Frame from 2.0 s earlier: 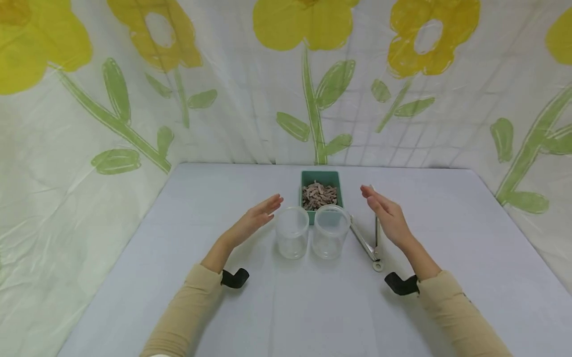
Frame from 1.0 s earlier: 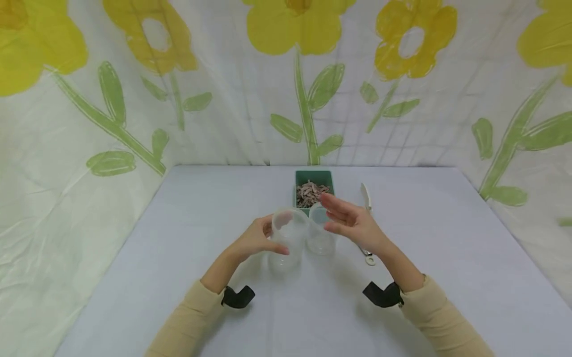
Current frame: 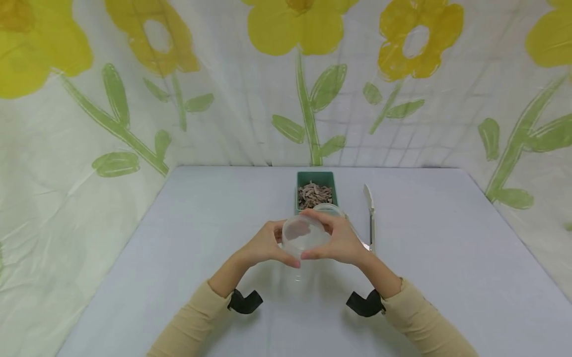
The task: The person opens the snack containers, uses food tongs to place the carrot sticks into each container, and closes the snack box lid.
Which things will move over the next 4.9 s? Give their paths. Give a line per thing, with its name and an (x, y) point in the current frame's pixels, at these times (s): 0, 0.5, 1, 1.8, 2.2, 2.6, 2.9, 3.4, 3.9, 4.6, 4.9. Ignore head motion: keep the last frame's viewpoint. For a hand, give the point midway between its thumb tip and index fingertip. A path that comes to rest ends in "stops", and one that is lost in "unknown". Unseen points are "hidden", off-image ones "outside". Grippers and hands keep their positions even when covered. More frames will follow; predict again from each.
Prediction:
clear plastic jar: (299, 255) (297, 259) (300, 252) (298, 244) (299, 259) (298, 272) (300, 260) (300, 238) (298, 256) (292, 261) (284, 231)
clear round lid: (303, 236) (301, 242) (309, 232) (315, 226) (312, 238) (313, 247) (314, 237) (321, 225) (318, 238) (321, 240) (316, 255)
left hand: (301, 246) (296, 254) (303, 244) (300, 252) (300, 268) (297, 276) (299, 264) (293, 244) (297, 260) (293, 271) (283, 239)
right hand: (297, 233) (291, 241) (301, 230) (304, 223) (300, 239) (303, 246) (307, 233) (309, 221) (307, 235) (314, 240) (307, 254)

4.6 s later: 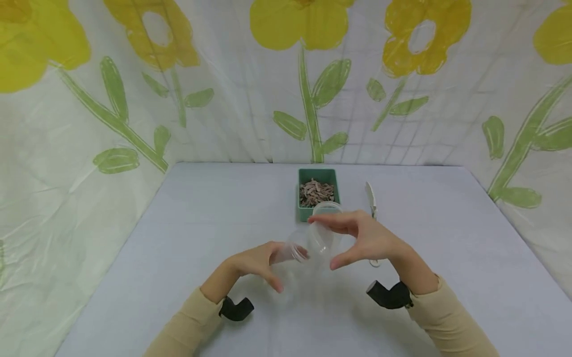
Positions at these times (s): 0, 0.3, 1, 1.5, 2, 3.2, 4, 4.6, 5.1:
clear plastic jar: (293, 262) (285, 231) stops
clear round lid: (323, 242) (317, 257) (295, 284) stops
clear plastic jar: (326, 230) (326, 230) (326, 230) (326, 230) (326, 230) (329, 233) (335, 255) (310, 278) (315, 265)
clear round lid: (329, 214) (329, 214) (329, 214) (329, 214) (329, 214) (331, 218) (344, 243) (317, 266) (331, 252)
left hand: (293, 272) (283, 239) (287, 236) (287, 236) (287, 237) (282, 236) (259, 249) (305, 281) (311, 272)
right hand: (315, 242) (309, 256) (285, 287) (282, 288) (281, 285) (329, 216) (339, 241) (316, 261) (324, 247)

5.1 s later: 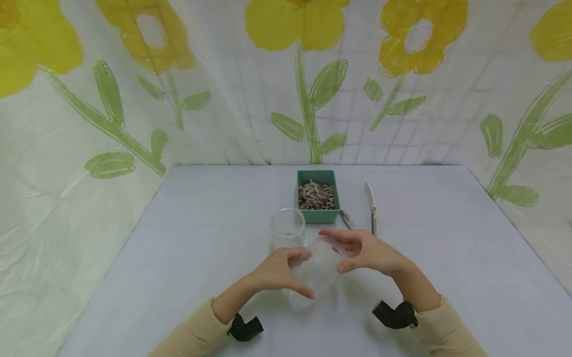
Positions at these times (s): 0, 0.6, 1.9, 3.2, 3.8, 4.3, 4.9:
clear plastic jar: (316, 267) (321, 258) (327, 262) (335, 233) stops
clear round lid: (333, 253) (339, 249) (346, 248) (356, 287) (338, 286) stops
left hand: (312, 274) (319, 262) (326, 266) (333, 237) (332, 234) (329, 234) (322, 246)
right hand: (325, 248) (331, 245) (341, 244) (352, 282) (332, 285) (330, 284) (342, 269)

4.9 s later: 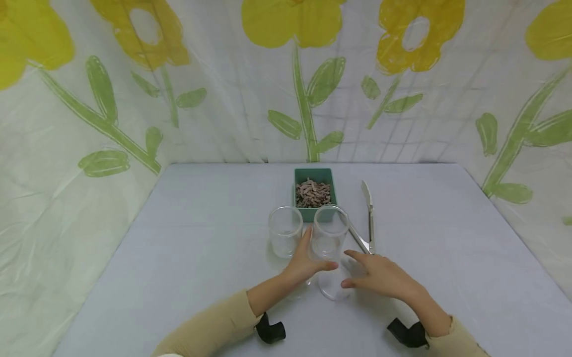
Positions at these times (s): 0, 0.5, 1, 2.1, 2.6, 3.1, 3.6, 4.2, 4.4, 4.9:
clear plastic jar: (285, 233) (285, 233) (285, 233) (274, 231) (272, 230) (272, 227) (272, 224) stops
metal tongs with white tips: (361, 226) (361, 226) (360, 226) (375, 196) (365, 180) (356, 186) (352, 180) (339, 184) stops
left hand: (319, 244) (293, 273) (266, 237) (272, 226) (269, 226) (270, 223) stops
right hand: (340, 268) (379, 220) (364, 216) (374, 204) (364, 189) (356, 192) (348, 178) (335, 192) stops

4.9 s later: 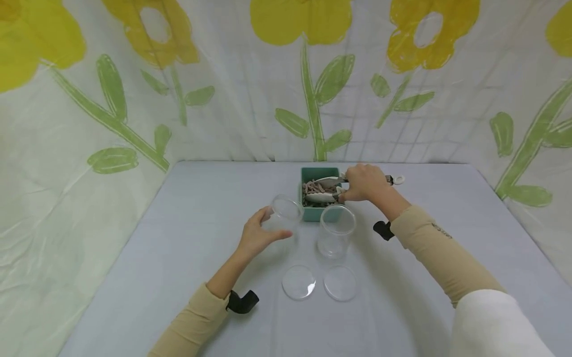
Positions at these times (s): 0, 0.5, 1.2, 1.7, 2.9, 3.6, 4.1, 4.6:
clear plastic jar: (281, 221) (280, 221) (282, 220) (282, 218) (288, 212) (291, 214) (288, 219) (284, 218)
metal tongs with white tips: (346, 188) (346, 189) (351, 189) (359, 188) (355, 182) (349, 183) (334, 188) (360, 165)
bunch of brownish snack sticks: (316, 189) (316, 190) (316, 189) (320, 186) (311, 180) (313, 194) (301, 204) (284, 231)
left hand: (277, 219) (277, 220) (279, 218) (278, 215) (285, 209) (288, 210) (295, 212) (283, 213)
right hand: (343, 195) (343, 197) (345, 193) (354, 193) (358, 191) (341, 187) (331, 193) (353, 168)

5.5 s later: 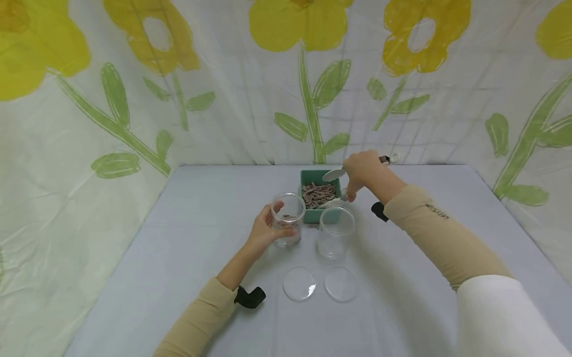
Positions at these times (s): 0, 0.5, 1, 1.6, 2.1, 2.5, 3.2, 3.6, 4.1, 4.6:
metal tongs with white tips: (350, 181) (344, 185) (343, 189) (343, 190) (349, 186) (352, 185) (354, 184) (349, 182) (332, 189) (329, 194)
bunch of brownish snack sticks: hidden hidden (316, 190) (316, 190) (317, 184) (317, 180) (319, 175) (312, 172) (294, 179) (291, 187)
right hand: (348, 189) (343, 193) (338, 192) (340, 197) (348, 193) (347, 188) (354, 186) (350, 188) (330, 191) (328, 196)

